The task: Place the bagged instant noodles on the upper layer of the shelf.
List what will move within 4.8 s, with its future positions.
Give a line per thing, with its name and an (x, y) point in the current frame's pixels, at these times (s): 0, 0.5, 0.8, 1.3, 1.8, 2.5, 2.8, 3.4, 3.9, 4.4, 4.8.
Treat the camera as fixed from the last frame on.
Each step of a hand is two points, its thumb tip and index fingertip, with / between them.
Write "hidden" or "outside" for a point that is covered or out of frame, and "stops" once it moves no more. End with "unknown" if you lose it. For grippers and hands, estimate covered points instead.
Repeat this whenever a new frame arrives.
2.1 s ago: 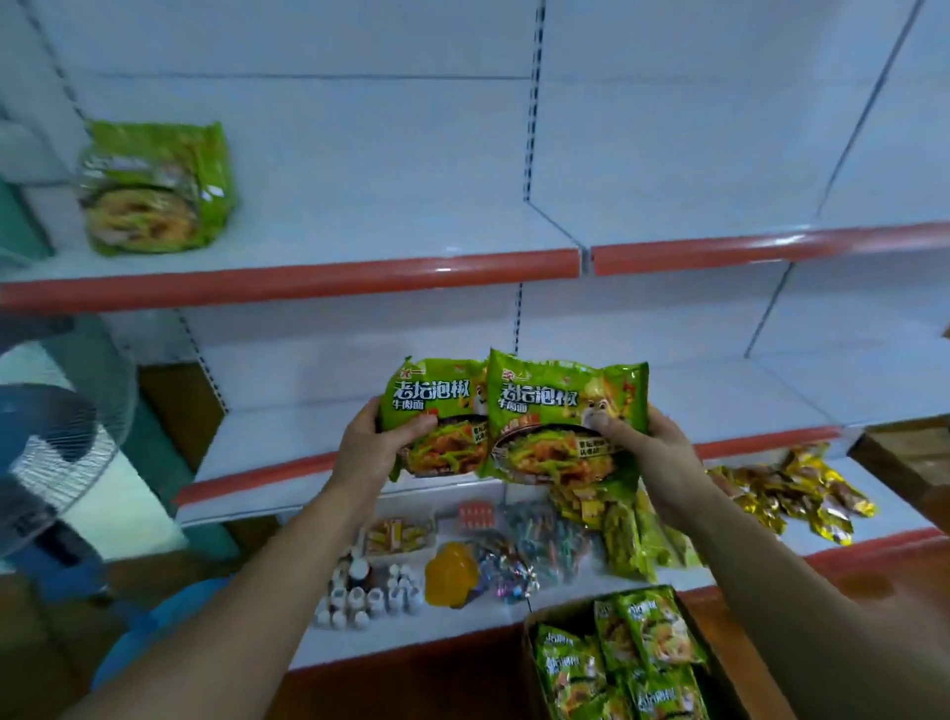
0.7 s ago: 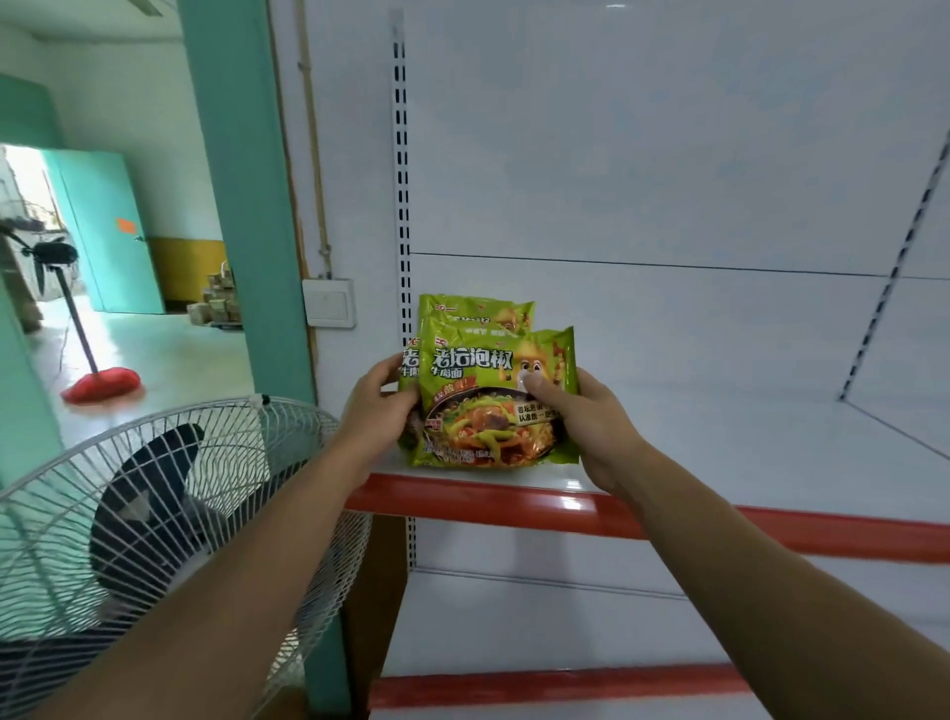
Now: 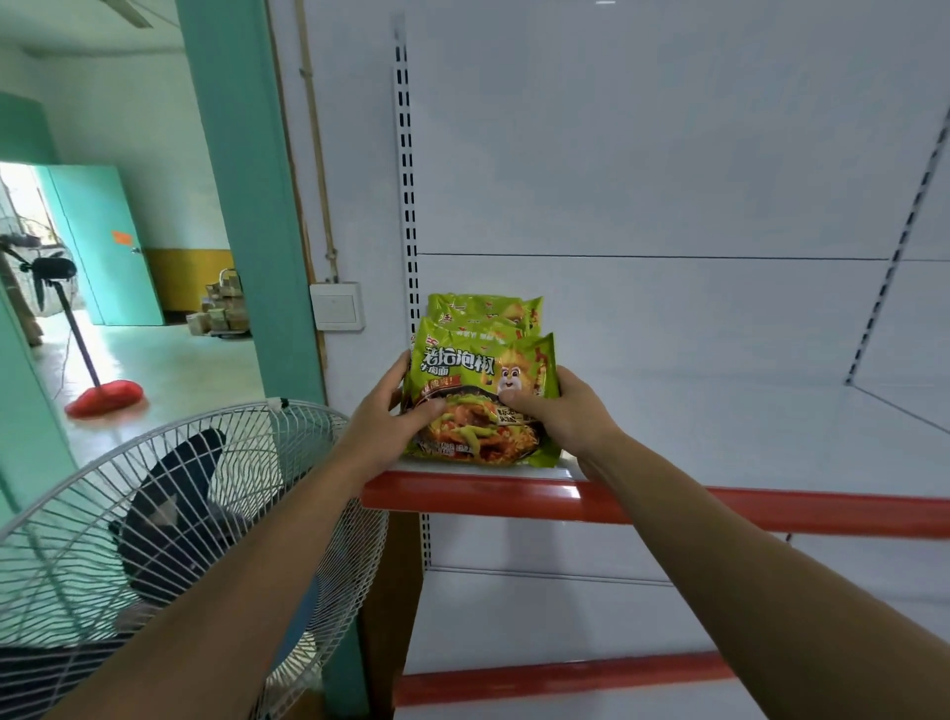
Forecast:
left hand: (452, 397)/(419, 343) (442, 396)/(402, 356) (423, 360)/(405, 329) (685, 485)/(686, 493) outside outside outside outside outside outside outside
right hand: (497, 392)/(512, 378) (512, 385)/(530, 380) (544, 367)/(562, 372) (708, 398)/(719, 391) outside outside outside outside outside outside outside

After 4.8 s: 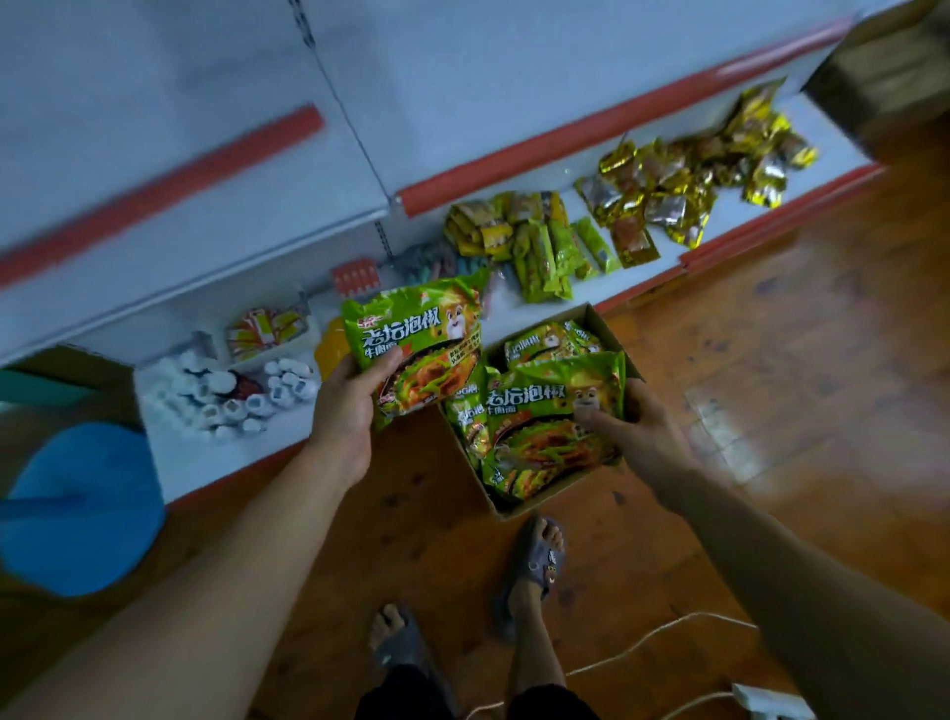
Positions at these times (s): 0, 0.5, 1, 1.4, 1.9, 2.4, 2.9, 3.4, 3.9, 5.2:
green instant noodle packet: (419, 344) outside hidden hidden hidden hidden hidden hidden hidden hidden
green instant noodle packet: (552, 416) outside hidden hidden hidden hidden hidden hidden hidden hidden
left hand: (410, 341)/(400, 332) outside unknown
right hand: (575, 407)/(588, 391) outside unknown

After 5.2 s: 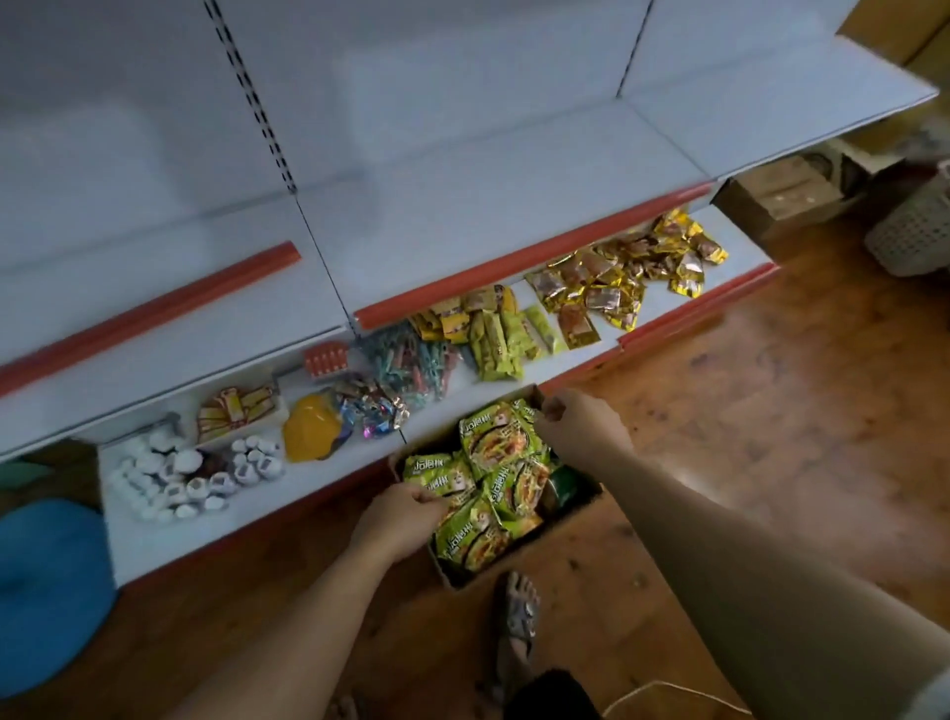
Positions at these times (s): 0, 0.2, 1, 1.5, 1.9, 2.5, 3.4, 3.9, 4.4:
green instant noodle packet: (473, 537) (473, 537) (473, 537) (480, 531) (453, 509) (356, 455) outside hidden hidden
green instant noodle packet: (497, 436) (497, 436) (494, 436) (494, 440) (492, 436) (448, 404) (25, 248) hidden hidden
left hand: (451, 494)/(444, 513) (489, 501)/(486, 513) (470, 530)/(457, 510) (472, 529)/(461, 516) (446, 505)/(431, 493) (354, 430)/(322, 419) unknown
right hand: (535, 416)/(541, 413) (557, 440)/(560, 430) (506, 447)/(532, 433) (506, 449)/(520, 445) (506, 446)/(513, 443) (478, 426)/(505, 389) outside unknown

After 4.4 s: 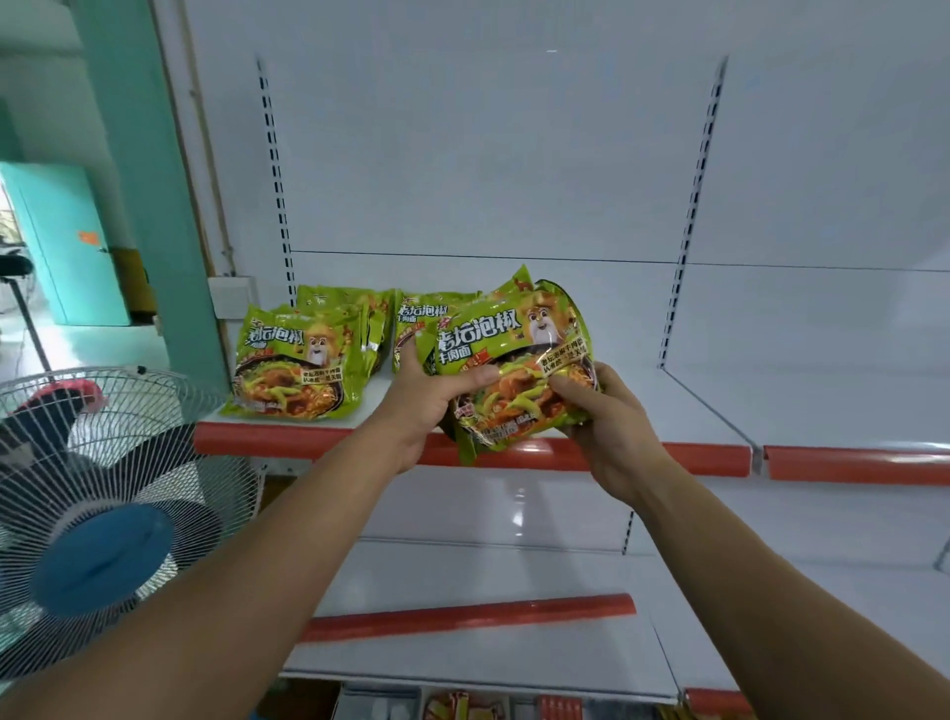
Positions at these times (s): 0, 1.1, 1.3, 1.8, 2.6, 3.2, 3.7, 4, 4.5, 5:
green instant noodle packet: (508, 364) (457, 359) (446, 355) (432, 349) (425, 341) stops
left hand: (517, 365)/(430, 323) (443, 340)/(426, 283) (449, 378)/(434, 293) (420, 365)/(425, 293) (499, 350)/(499, 346) (714, 629)/(703, 629) outside outside outside outside
right hand: (549, 381)/(555, 367) (472, 357)/(479, 338) (463, 350)/(473, 334) (448, 348)/(464, 331) (542, 347)/(553, 338) (764, 549)/(779, 542) outside outside outside outside

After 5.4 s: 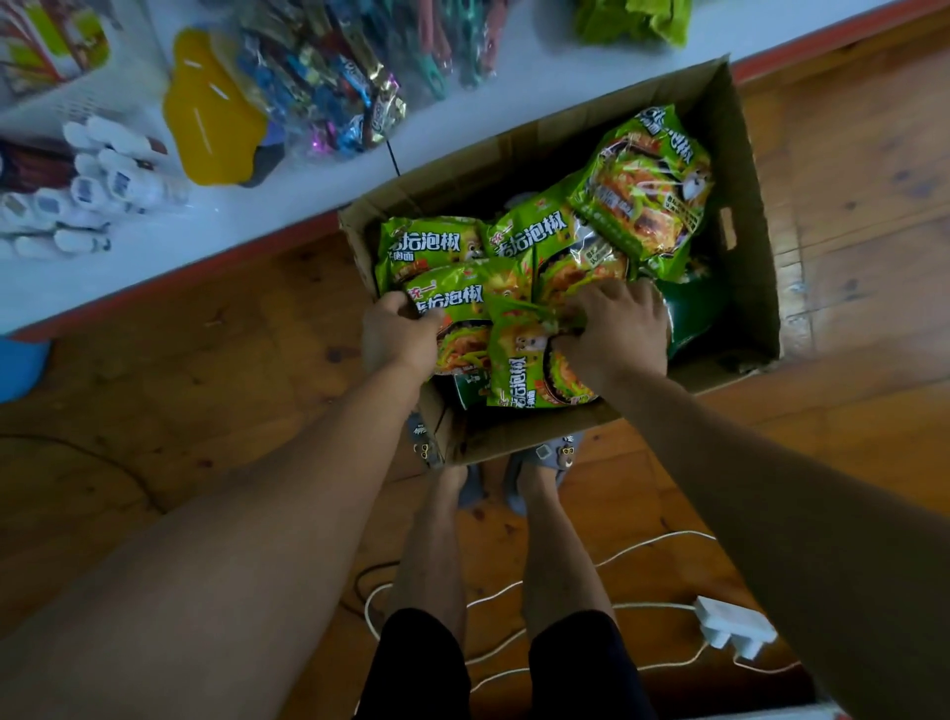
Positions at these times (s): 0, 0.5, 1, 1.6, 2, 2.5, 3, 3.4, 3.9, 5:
green instant noodle packet: (463, 312) (432, 282) (59, 323) hidden hidden hidden hidden hidden hidden hidden
green instant noodle packet: (546, 353) (518, 367) (324, 454) hidden hidden hidden hidden hidden hidden hidden
left hand: (436, 301)/(410, 295) (398, 289)/(380, 280) (67, 306)/(133, 312) unknown
right hand: (562, 330)/(568, 299) (549, 357)/(565, 319) unknown

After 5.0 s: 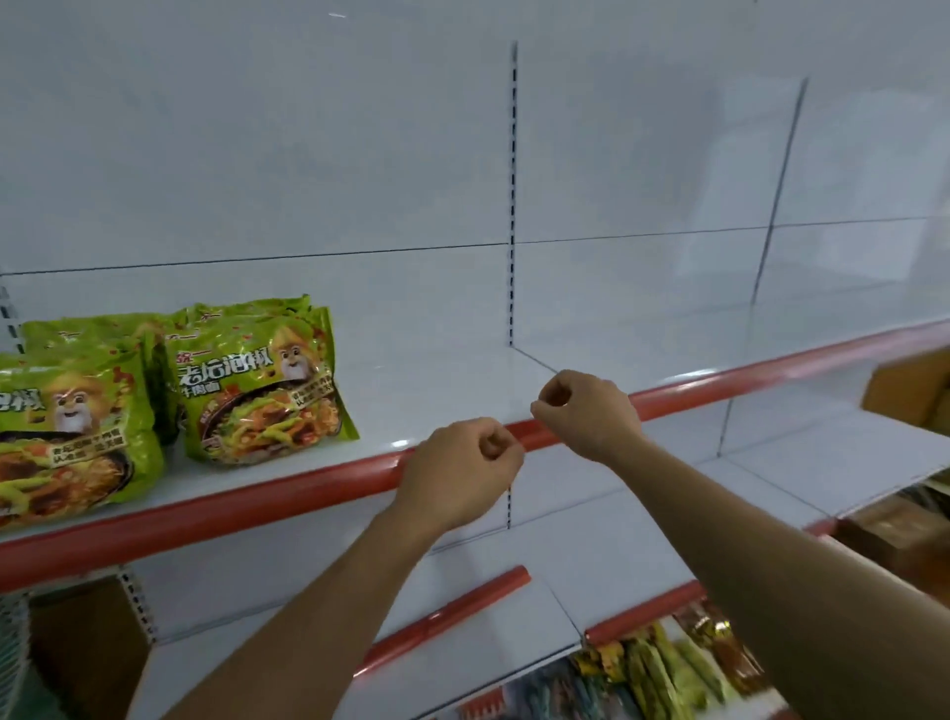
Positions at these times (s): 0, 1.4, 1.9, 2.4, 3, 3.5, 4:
left hand: (522, 445)/(519, 456) outside outside outside outside outside (661, 716)/(692, 717)
right hand: (537, 402)/(541, 401) outside outside outside outside outside outside

